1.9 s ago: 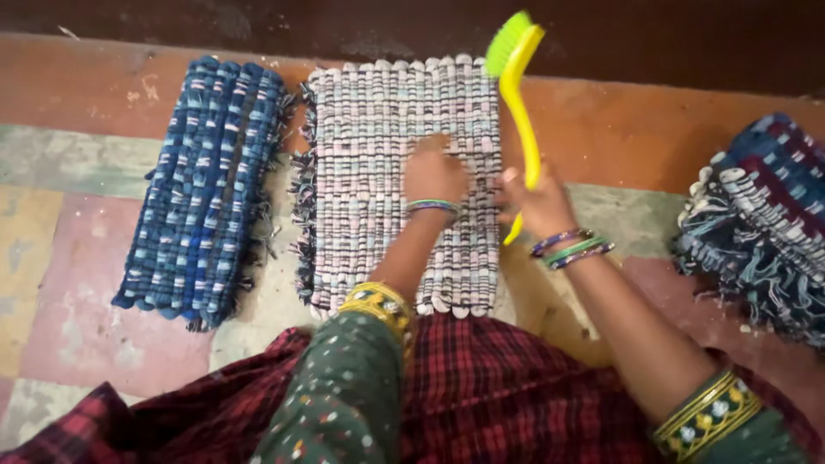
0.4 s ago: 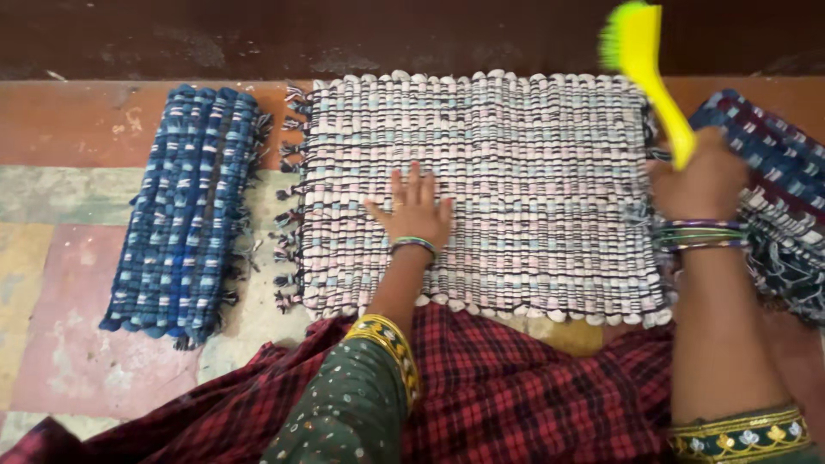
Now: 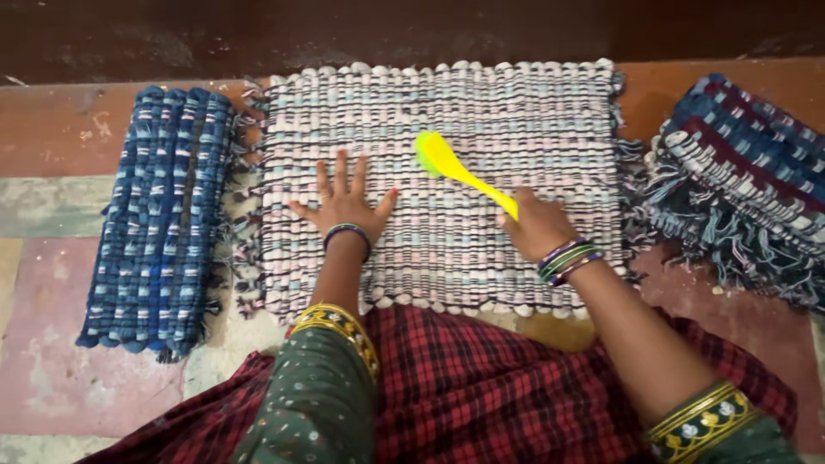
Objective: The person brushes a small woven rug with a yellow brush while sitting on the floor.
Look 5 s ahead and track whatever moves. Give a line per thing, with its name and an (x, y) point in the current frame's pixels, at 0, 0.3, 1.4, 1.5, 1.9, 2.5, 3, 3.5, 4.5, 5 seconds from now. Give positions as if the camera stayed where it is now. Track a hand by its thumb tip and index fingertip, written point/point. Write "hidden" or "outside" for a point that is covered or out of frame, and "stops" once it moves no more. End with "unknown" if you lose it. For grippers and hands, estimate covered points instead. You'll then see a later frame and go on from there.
yellow brush with green bristles: (464, 174) (462, 168) (516, 169) (508, 179) (529, 145) (496, 154) (477, 161) (593, 111) (501, 132) (448, 172)
left hand: (397, 191)/(363, 156) (386, 194)/(353, 160) (448, 200)/(432, 162) (449, 200)/(433, 162) (450, 201)/(433, 163) (451, 200)/(434, 162) (451, 200)/(434, 162) (451, 200)/(434, 163) (443, 196)/(430, 159) (424, 186)/(403, 153)
right hand: (502, 218)/(521, 199) (500, 215)/(520, 195) (541, 213)/(547, 183) (534, 224)/(540, 193) (560, 177)/(566, 152) (520, 198)/(525, 174) (506, 208)/(508, 180) (587, 160)/(604, 131) (537, 189)/(529, 158) (495, 217)/(489, 189)

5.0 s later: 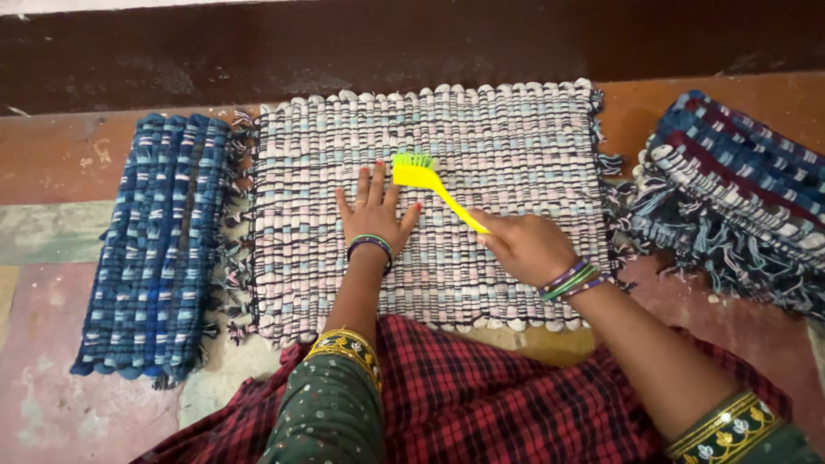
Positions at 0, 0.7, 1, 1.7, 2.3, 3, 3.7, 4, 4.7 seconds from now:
yellow brush with green bristles: (440, 189) (462, 171) (585, 128) (562, 134) (569, 134) (507, 148) (466, 184) (573, 127) (569, 126)
right hand: (487, 231)/(480, 204) (503, 217)/(496, 191) (595, 164)/(600, 138) (577, 171)/(581, 147) (586, 166)/(589, 144) (550, 192)/(542, 173) (504, 213)/(497, 190) (592, 161)/(595, 145) (585, 159)/(586, 144)

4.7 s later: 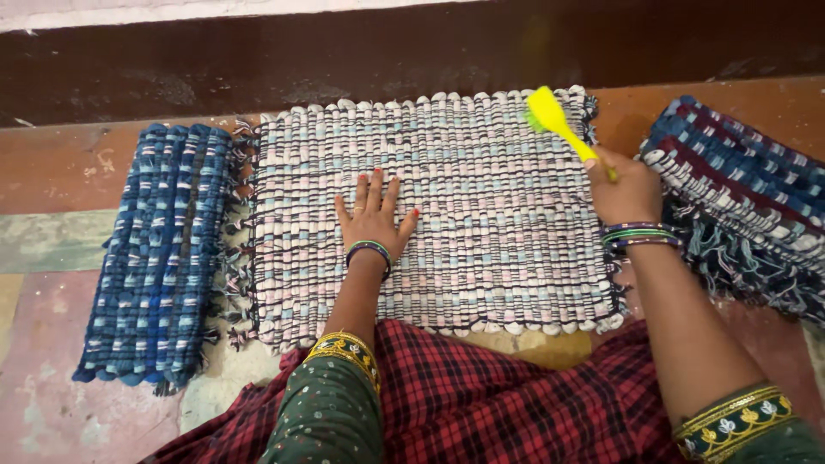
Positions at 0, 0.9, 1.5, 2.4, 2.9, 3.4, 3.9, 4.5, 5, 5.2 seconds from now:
yellow brush with green bristles: (569, 134) (505, 149) (501, 151) (479, 165) (498, 145) (554, 130) (556, 126) (501, 154) (460, 201) (513, 171)
right hand: (585, 167)/(587, 152) (532, 190)/(531, 166) (533, 194)/(531, 167) (512, 205)/(508, 179) (519, 188)/(524, 162) (559, 174)/(566, 147) (564, 172)/(572, 145) (532, 192)/(530, 165) (499, 224)/(484, 203) (565, 190)/(556, 176)

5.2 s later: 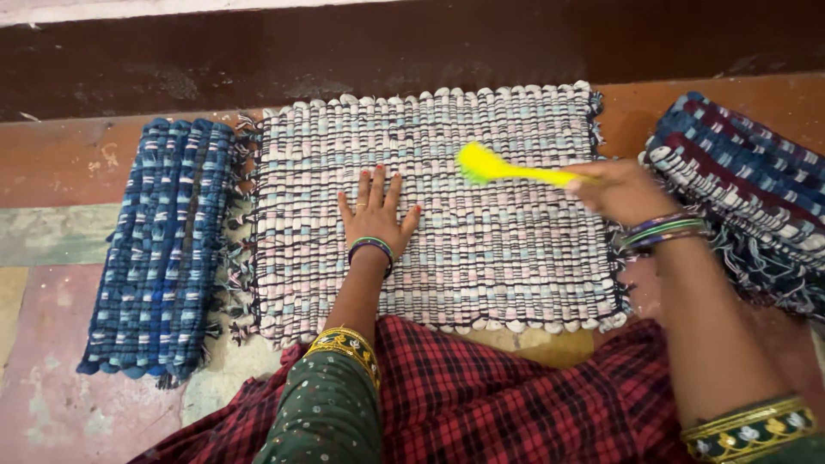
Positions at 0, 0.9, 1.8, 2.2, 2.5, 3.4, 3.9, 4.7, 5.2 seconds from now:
yellow brush with green bristles: (520, 170) (556, 143) (475, 173) (512, 137) (487, 150) (549, 118) (560, 120) (532, 128) (538, 132)
left hand: (416, 208)/(396, 176) (418, 207)/(397, 174) (417, 207)/(396, 174) (417, 207)/(398, 175) (416, 207)/(397, 175) (418, 207)/(399, 174) (419, 206)/(398, 174) (451, 227)/(418, 187) (443, 215)/(403, 176)
right hand: (571, 189)/(563, 175) (581, 174)/(584, 155) (507, 209)/(504, 184) (536, 185)/(538, 159) (523, 198)/(518, 175) (559, 177)/(563, 153) (567, 176)/(573, 153) (541, 184)/(543, 157) (542, 184)/(544, 157)

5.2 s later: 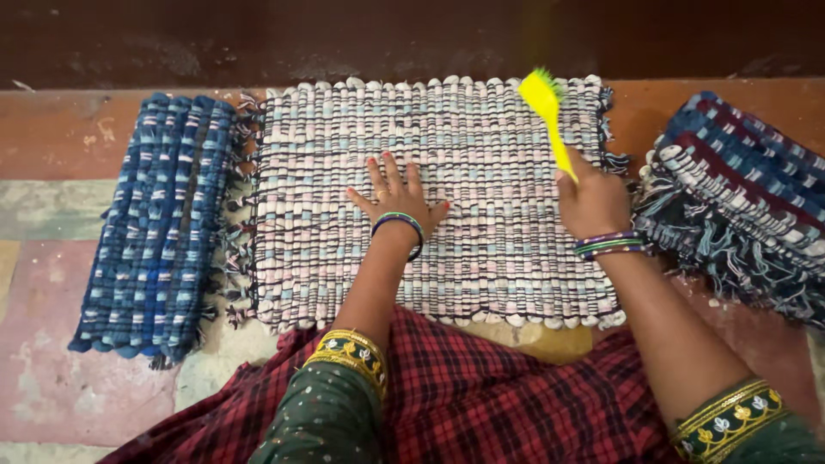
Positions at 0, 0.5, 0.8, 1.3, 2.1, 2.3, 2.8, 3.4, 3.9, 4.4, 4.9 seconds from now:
yellow brush with green bristles: (552, 124) (479, 143) (448, 153) (451, 155) (488, 134) (442, 160) (461, 150) (482, 175) (521, 160) (486, 182) (470, 172)
left hand: (450, 205)/(410, 163) (446, 203)/(402, 166) (444, 201)/(397, 166) (440, 202)/(395, 167) (439, 202)/(393, 168) (437, 201)/(391, 168) (398, 240)/(396, 182) (355, 186)/(338, 139) (434, 166)/(413, 133) (413, 211)/(389, 178) (363, 192)/(337, 159)
right hand: (553, 177)/(556, 150) (494, 189)/(493, 163) (477, 198)/(474, 174) (484, 196)/(478, 171) (504, 181)/(494, 159) (473, 209)/(462, 179) (487, 197)/(484, 176) (511, 229)/(509, 211) (530, 197)/(532, 175) (486, 223)/(488, 204) (493, 221)/(494, 209)

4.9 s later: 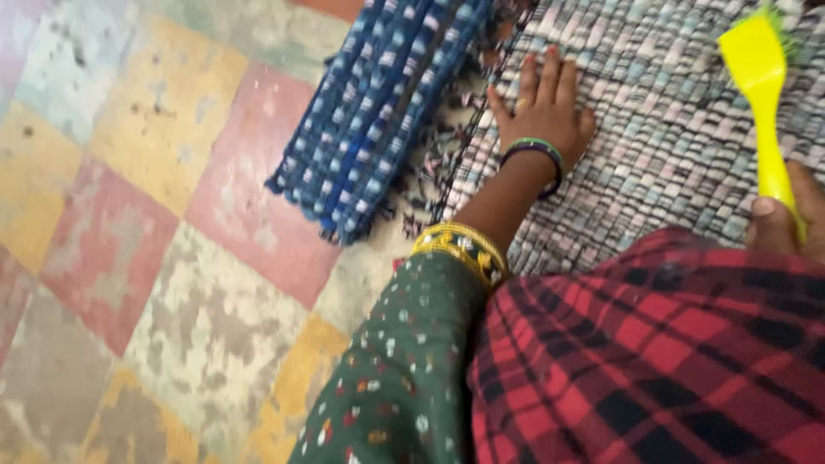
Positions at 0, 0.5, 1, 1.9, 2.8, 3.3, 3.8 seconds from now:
yellow brush with green bristles: (766, 119) (797, 52) (606, 87) (588, 103) (635, 26) outside (783, 62)
left hand: (582, 108)/(566, 56) (561, 84)/(544, 25) (479, 129)/(496, 82) (605, 161)/(539, 107) (608, 161)/(540, 112) (612, 156)/(540, 107) (611, 158)/(542, 105)
right hand: (766, 200)/(773, 184) (764, 148)/(782, 108) (636, 146)/(630, 114) (630, 178)/(622, 150) (662, 96)/(653, 79) (802, 173)/(807, 139) (776, 148)/(789, 109)

